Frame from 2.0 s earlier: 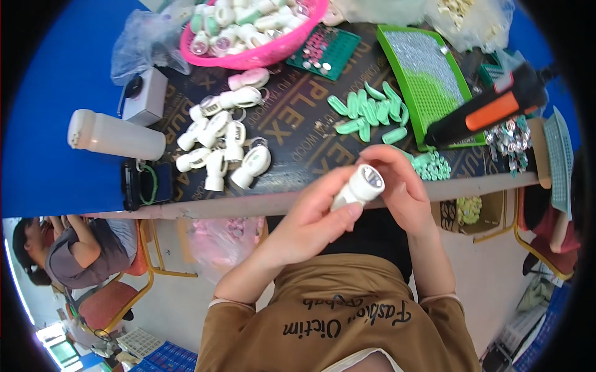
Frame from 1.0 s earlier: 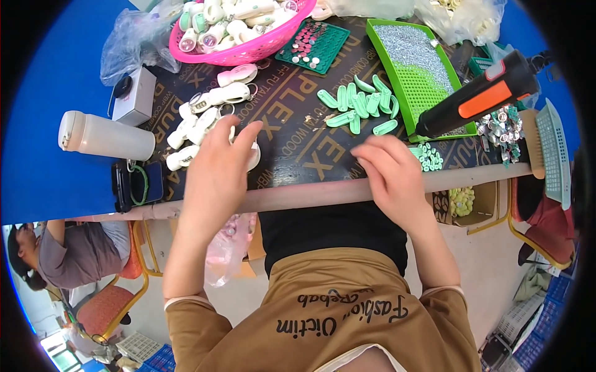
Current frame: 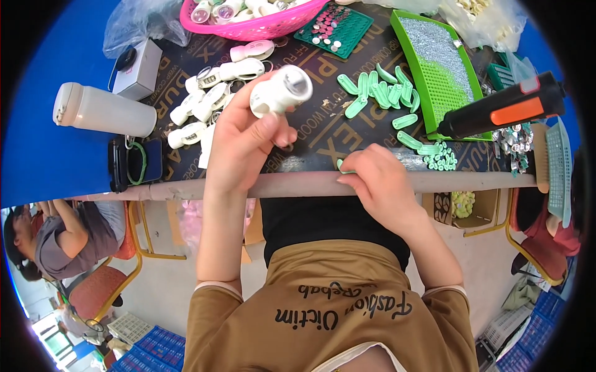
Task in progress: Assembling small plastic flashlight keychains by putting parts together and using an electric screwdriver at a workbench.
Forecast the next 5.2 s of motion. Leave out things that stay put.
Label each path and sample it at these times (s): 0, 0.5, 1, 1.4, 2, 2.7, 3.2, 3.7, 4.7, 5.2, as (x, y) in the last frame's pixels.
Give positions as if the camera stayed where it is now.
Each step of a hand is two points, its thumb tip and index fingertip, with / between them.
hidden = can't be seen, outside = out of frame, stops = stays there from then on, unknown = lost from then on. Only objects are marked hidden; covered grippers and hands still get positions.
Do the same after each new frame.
black and orange electric screwdriver: (505, 108) (505, 108) (505, 108) (505, 108) (505, 108) (520, 92) (513, 84) (512, 86) (520, 95) (456, 164)
white flashlight keychain: (280, 91) (323, 142) (356, 164) (355, 168) (361, 165) stops
mint green oval cover: (344, 166) (372, 154) (353, 165) (350, 168) (356, 167) stops
left hand: (273, 116)/(281, 74) (315, 162)/(321, 128) (351, 175)/(359, 148) (350, 181)/(357, 154) (349, 183)/(354, 167) (350, 184)/(350, 168) (349, 181)/(348, 168) (348, 180)/(348, 168) (350, 180)/(349, 168) (353, 179)/(354, 168)
right hand: (345, 182)/(346, 170) (384, 169)/(384, 152) (379, 179)/(367, 162) (373, 177)/(361, 167) (482, 167)/(501, 164) (525, 81)/(519, 53) (515, 72)/(495, 52) (507, 67)/(496, 55) (536, 83)/(517, 61) (553, 202)/(496, 118)

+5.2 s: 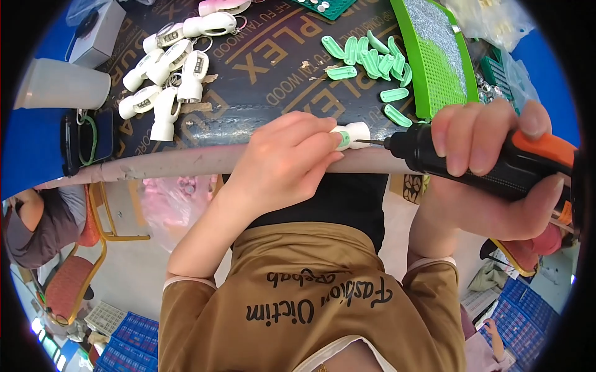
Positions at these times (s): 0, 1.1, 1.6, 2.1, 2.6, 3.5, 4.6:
black and orange electric screwdriver: (489, 158) (481, 153) (476, 147) (467, 147) (502, 101) (507, 97) (507, 97)
white flashlight keychain: (346, 137) (349, 137) (350, 136) (350, 137) (352, 137) (369, 165) (362, 162)
mint green oval cover: (341, 139) (343, 140) (346, 138) (345, 139) (346, 140) (354, 176) (360, 184)
left hand: (332, 154)/(336, 141) (334, 153)/(337, 141) (336, 152)/(340, 140) (331, 149)/(342, 139) (335, 154)/(338, 139) (369, 190)/(358, 139) (359, 186)/(349, 141)
right hand: (568, 220)/(537, 119) (567, 199)/(507, 83) (556, 169)/(486, 71) (548, 192)/(482, 91) (552, 160)/(513, 63) (401, 180)/(381, 144) (390, 180)/(395, 120)

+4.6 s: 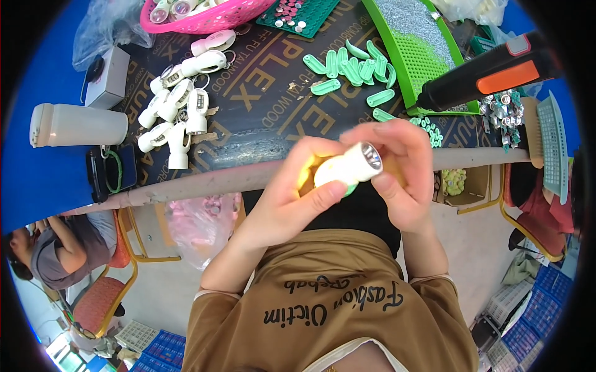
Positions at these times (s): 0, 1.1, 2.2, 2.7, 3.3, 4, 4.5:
white flashlight keychain: (204, 63) (204, 63) (204, 63) (218, 66) (241, 64) (234, 80) (333, 147)
mint green oval cover: (385, 116) (385, 116) (385, 116) (385, 116) (374, 117) (367, 152) (370, 151)
left hand: (350, 191)/(338, 150) (342, 186)/(347, 164) outside (207, 76)/(220, 53) (255, 96)/(246, 82) (229, 110)/(231, 69) (324, 164)/(323, 132)
right hand: (373, 181)/(370, 123) (361, 191)/(361, 122) (358, 155)/(360, 121) (361, 165)/(357, 150) (383, 130)/(375, 110) (375, 160)/(373, 148) (379, 162)/(380, 149)

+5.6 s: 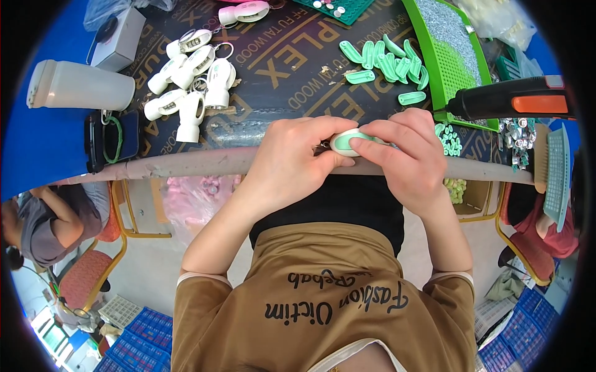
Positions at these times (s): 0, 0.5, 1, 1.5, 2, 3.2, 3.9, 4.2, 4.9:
black and orange electric screwdriver: (514, 100) (514, 100) (514, 100) (514, 100) (538, 121) (532, 102) (532, 141) (503, 169) (495, 167)
white flashlight keychain: (356, 142) (356, 142) (355, 144) (364, 141) (364, 143) (367, 143) (372, 141) (374, 139) (378, 140)
mint green oval cover: (352, 141) (352, 142) (349, 142) (357, 139) (358, 144) (360, 148) (362, 145) (363, 145) (367, 146)
left hand: (341, 153)/(351, 129) (339, 153)/(348, 130) (336, 152)/(340, 123) (345, 156)/(358, 142) (348, 164)/(352, 148) (372, 157)/(372, 128) (375, 153)/(375, 130) (375, 153)/(367, 134) (377, 154)/(364, 140)
right hand: (367, 156)/(360, 139) (370, 155)/(358, 140) (364, 154)/(348, 145) (498, 140)/(527, 139) (530, 129)/(535, 80) (562, 143)/(510, 60) unknown

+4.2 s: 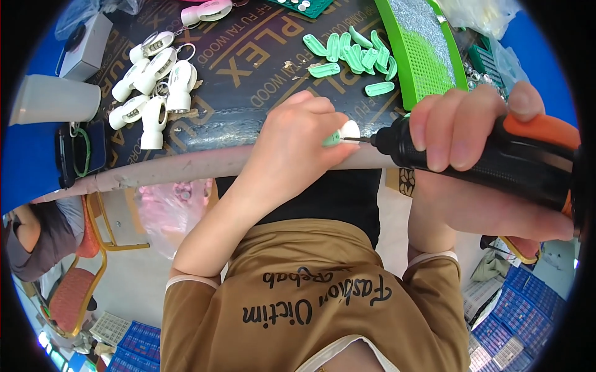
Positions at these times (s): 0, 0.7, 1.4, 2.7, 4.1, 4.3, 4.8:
black and orange electric screwdriver: (484, 156) (481, 155) (470, 157) (497, 122) (498, 87) stops
white flashlight keychain: (344, 133) (348, 133) (348, 133) (345, 134) (338, 140) (340, 140) (342, 148)
left hand: (346, 147)/(336, 127) (347, 148)/(333, 134) (349, 148)/(332, 136) (349, 149)/(345, 121) (353, 172)/(369, 123) (355, 176)/(369, 125) (354, 180)/(368, 138)
right hand: (563, 273)/(519, 75) (532, 314)/(498, 74) (518, 320)/(494, 102) (557, 209)/(526, 79) (382, 143)/(384, 138) (380, 142)/(382, 137) (388, 155)/(376, 105)

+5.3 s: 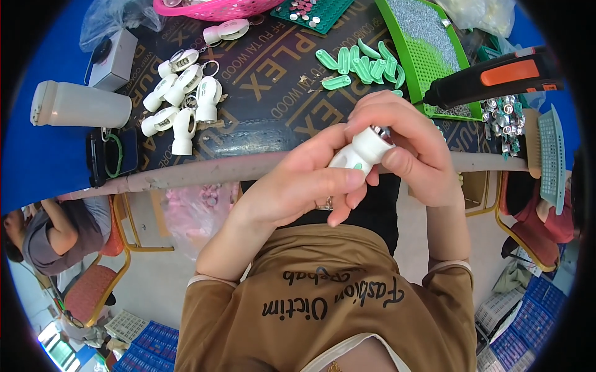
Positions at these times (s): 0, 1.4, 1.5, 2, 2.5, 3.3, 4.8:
white flashlight keychain: (360, 154) (327, 136) (276, 48) hidden hidden hidden hidden
white flashlight keychain: (207, 100) (207, 100) (207, 100) (207, 100) (207, 100) (212, 83) (341, 140)
mint green oval cover: (336, 82) (336, 82) (336, 82) (336, 82) (336, 82) (350, 151) (336, 135)
left hand: (357, 173)/(376, 147) (332, 150)/(330, 110) (286, 69)/(271, 29) outside (194, 102)/(239, 84) (221, 89)/(222, 68) (330, 160)/(331, 128)
right hand: (378, 161)/(352, 128) (370, 163)/(367, 115) (365, 157)/(364, 127) (360, 148)/(356, 133) (348, 154)/(347, 148) (354, 154)/(348, 135) (343, 155)/(327, 144)

